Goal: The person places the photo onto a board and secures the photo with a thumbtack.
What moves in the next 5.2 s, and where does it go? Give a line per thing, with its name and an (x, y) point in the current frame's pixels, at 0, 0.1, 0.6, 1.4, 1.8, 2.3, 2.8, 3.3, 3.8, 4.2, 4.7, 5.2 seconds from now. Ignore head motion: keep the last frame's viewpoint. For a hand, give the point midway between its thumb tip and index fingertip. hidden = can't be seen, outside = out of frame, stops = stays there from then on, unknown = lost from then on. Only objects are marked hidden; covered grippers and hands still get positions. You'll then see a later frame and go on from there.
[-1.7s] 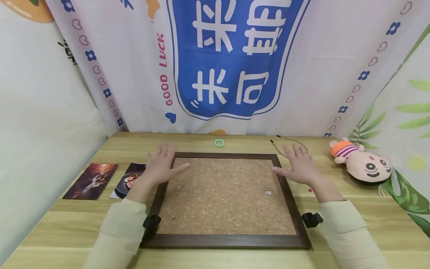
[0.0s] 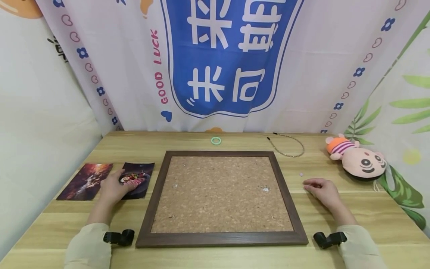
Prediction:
photo of steak on a dark plate: (134, 181) (134, 180) (133, 181) (135, 180) (134, 171) (155, 154) (198, 153) (229, 156) (255, 166) (257, 172) stops
pink thumbtack: hidden hidden hidden hidden (309, 179) (305, 172) (290, 155) (273, 139) (266, 142) (263, 149) (262, 153) (260, 156)
left hand: (124, 176) (124, 177) (120, 180) (120, 178) (117, 170) (138, 153) (179, 151) (211, 156) (237, 164) (240, 169) stops
right hand: (298, 183) (298, 184) (299, 184) (303, 183) (303, 174) (296, 164) (281, 151) (265, 138) (259, 143) (256, 149) (255, 151) (253, 155)

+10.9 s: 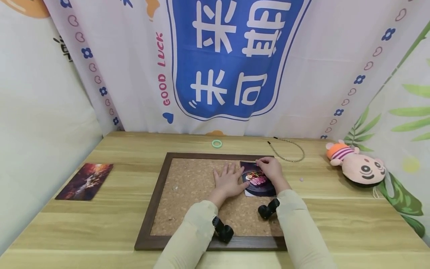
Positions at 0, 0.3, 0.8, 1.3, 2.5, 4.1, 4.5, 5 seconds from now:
red and purple photo: (85, 182) (85, 182) (85, 182) (85, 182) (87, 182) (113, 169) (153, 160) (181, 164)
pale lilac thumbtack: (302, 179) (302, 179) (302, 179) (302, 179) hidden (298, 163) (280, 156) (244, 146)
left hand: (241, 174) (237, 167) (193, 147) (133, 153) (82, 178) (94, 165) (133, 155) (163, 159)
right hand: (251, 161) (256, 151) (282, 147) (295, 165) (293, 177) (292, 161) (273, 154) (236, 145)

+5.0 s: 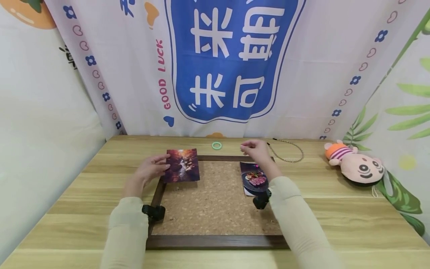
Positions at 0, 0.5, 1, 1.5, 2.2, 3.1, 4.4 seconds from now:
red and purple photo: (181, 165) (188, 176) stops
pale lilac thumbtack: (242, 146) (212, 152) (200, 161) (198, 164) (198, 164) (190, 161) (190, 164)
left hand: (164, 160) (172, 169) (172, 170) (171, 171) (173, 173) (181, 174) (180, 174)
right hand: (235, 147) (205, 152) (193, 161) (192, 165) (192, 165) (184, 161) (184, 164)

